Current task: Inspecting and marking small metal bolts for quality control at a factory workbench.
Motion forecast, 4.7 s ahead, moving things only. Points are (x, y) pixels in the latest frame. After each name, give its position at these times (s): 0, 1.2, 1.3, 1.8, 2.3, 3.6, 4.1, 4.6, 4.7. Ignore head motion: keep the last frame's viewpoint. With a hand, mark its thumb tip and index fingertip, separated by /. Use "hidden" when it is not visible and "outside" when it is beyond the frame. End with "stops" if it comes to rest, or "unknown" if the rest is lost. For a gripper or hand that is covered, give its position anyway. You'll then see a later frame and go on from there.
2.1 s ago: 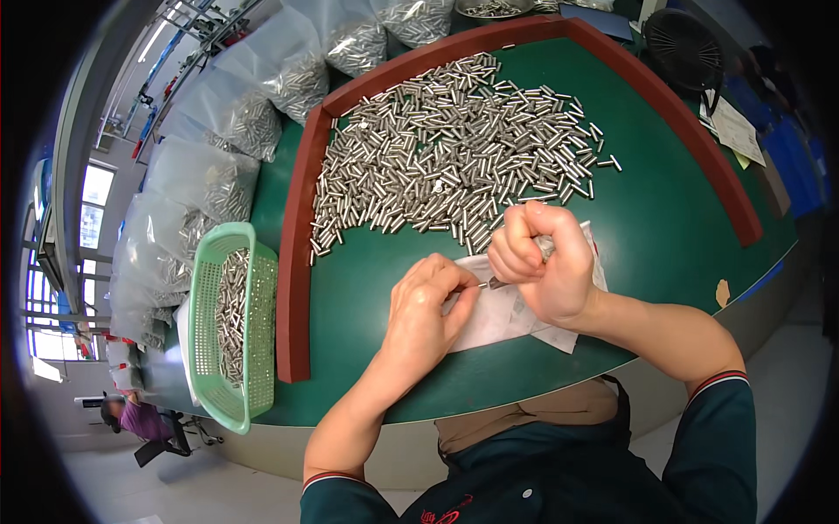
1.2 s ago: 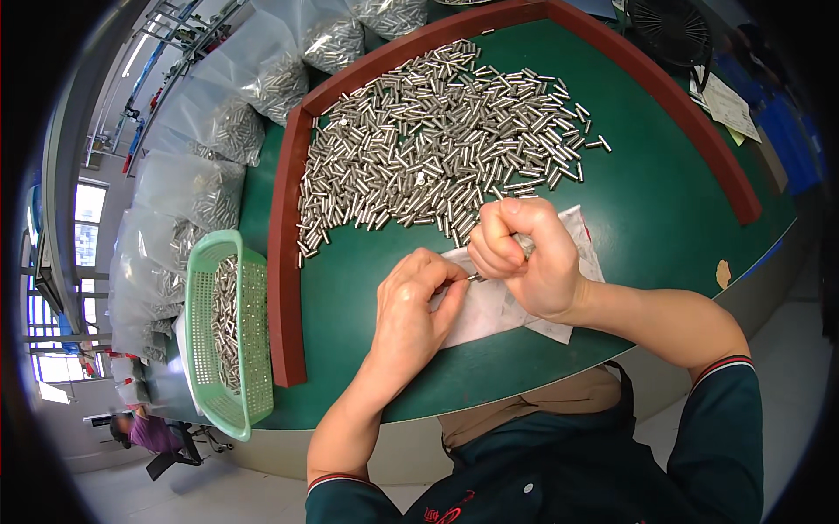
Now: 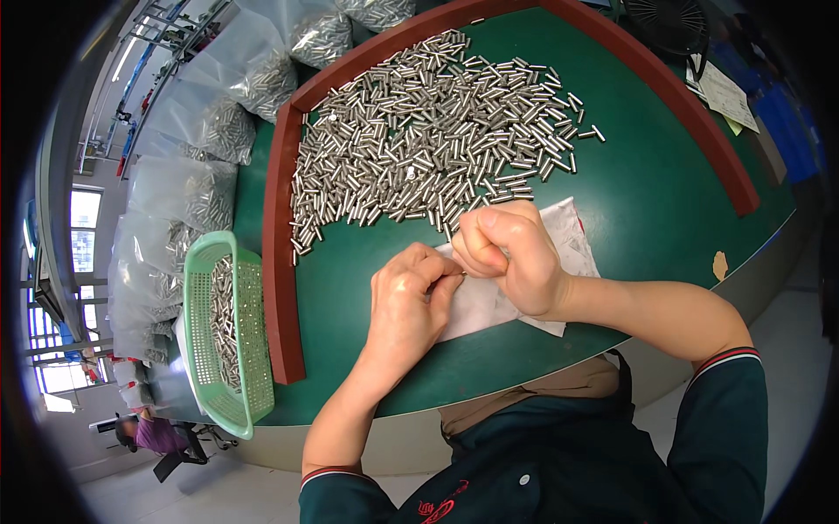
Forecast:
small steel pin: (461, 274) (419, 238) (418, 237) hidden hidden hidden (400, 249) stops
left hand: (450, 277)/(448, 275) (407, 241)/(425, 231) (408, 239)/(428, 229) (379, 227)/(395, 238) (430, 230)/(423, 224) (396, 218)/(418, 210) (370, 208)/(415, 205) (366, 208)/(415, 206) (365, 208)/(412, 212)
right hand: (479, 232)/(501, 268) (485, 197)/(512, 248) (486, 195)/(513, 245) (491, 189)/(515, 240) (489, 193)/(514, 235) unknown

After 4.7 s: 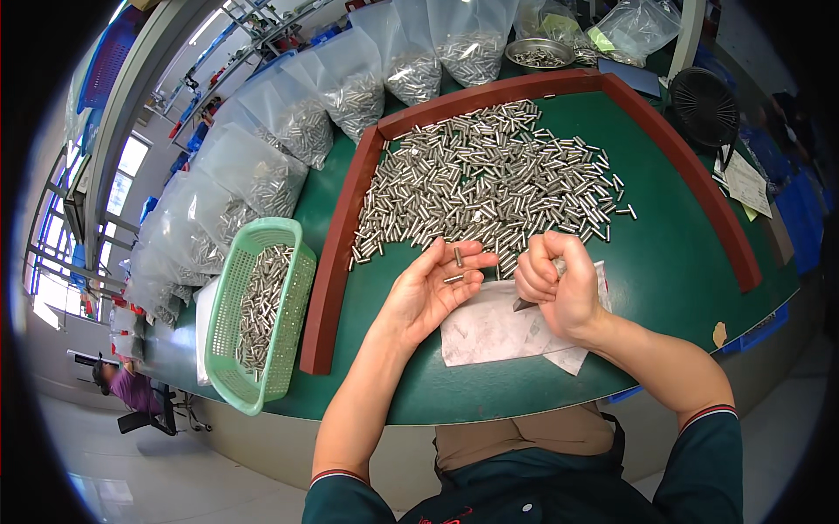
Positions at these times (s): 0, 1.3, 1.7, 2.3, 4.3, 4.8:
small steel pin: hidden hidden hidden hidden (466, 265) (443, 275)
left hand: (433, 236)/(471, 249) (459, 255)/(467, 255) (450, 245)/(468, 253) (487, 265)/(477, 258) (475, 273)/(460, 262) (474, 267)/(474, 268)

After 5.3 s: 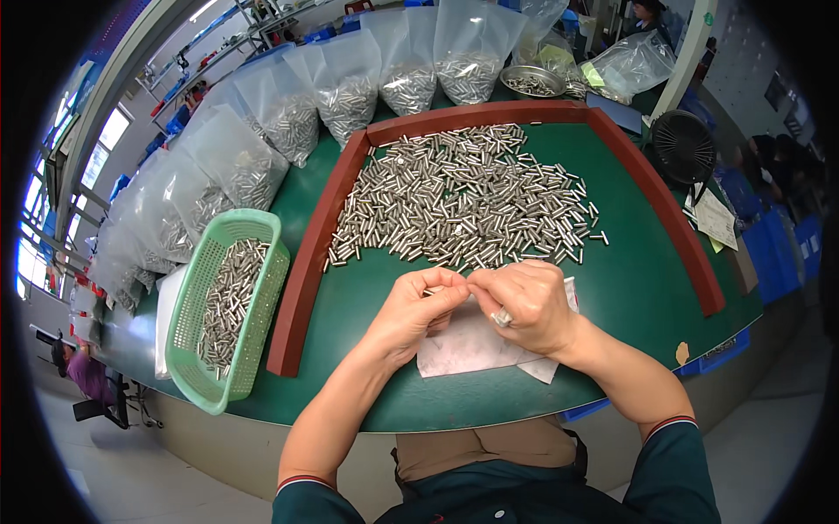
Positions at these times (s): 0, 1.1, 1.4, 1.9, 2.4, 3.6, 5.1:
pointed metal hand tool with wrapped handle: (502, 316) (757, 456) (730, 513) (712, 514) (727, 490) (524, 286) (513, 306)
small steel pin: hidden hidden hidden hidden hidden (449, 281) (474, 323)
left hand: (461, 286)/(462, 290) (395, 265)/(410, 247) (403, 259)/(416, 263) (406, 254)/(407, 266) (411, 264)/(418, 258) (445, 278)/(458, 280) (465, 329)/(457, 326)
right hand: (480, 287)/(477, 282) (780, 428)/(773, 429) (758, 491)/(753, 487) (713, 506)/(717, 504) (729, 473)/(721, 486) (514, 241)/(525, 294) (519, 260)/(523, 305)

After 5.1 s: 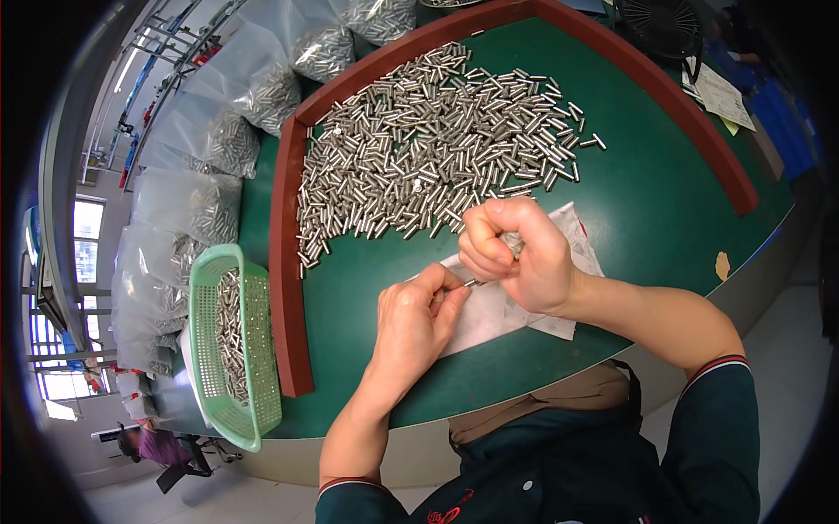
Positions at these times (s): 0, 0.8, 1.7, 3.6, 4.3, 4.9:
small steel pin: (468, 283) (464, 286) (402, 251) hidden hidden hidden
small steel pin: hidden hidden hidden (464, 276) (450, 263) (414, 250)
left hand: (460, 293)/(449, 293) (459, 291)/(450, 293) (378, 243)/(405, 246) (453, 286)/(450, 280) (445, 275)/(439, 273) (403, 248)/(423, 236)
right hand: (486, 205)/(510, 258) (480, 230)/(508, 272) (481, 212)/(507, 256) (488, 216)/(508, 263) (478, 212)/(501, 256) (480, 207)/(502, 250)

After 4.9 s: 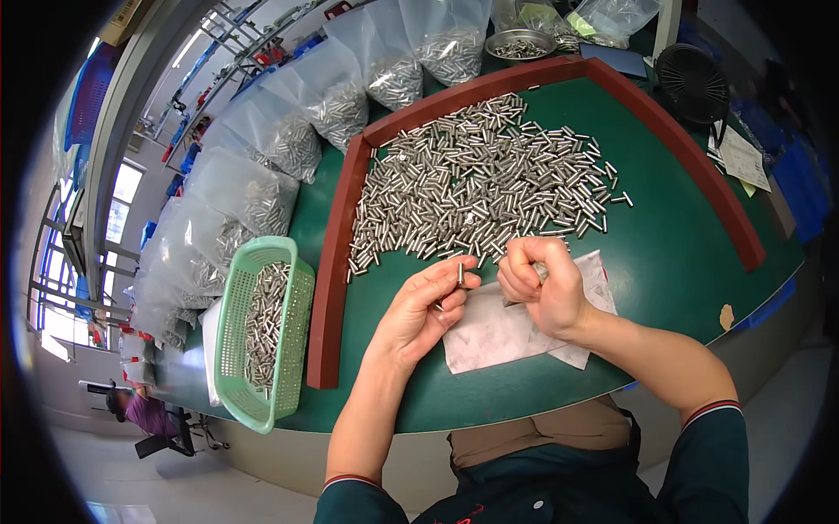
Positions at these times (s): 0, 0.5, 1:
left hand: (451, 270)/(469, 263) (466, 268)/(459, 263) (481, 264)/(471, 260)

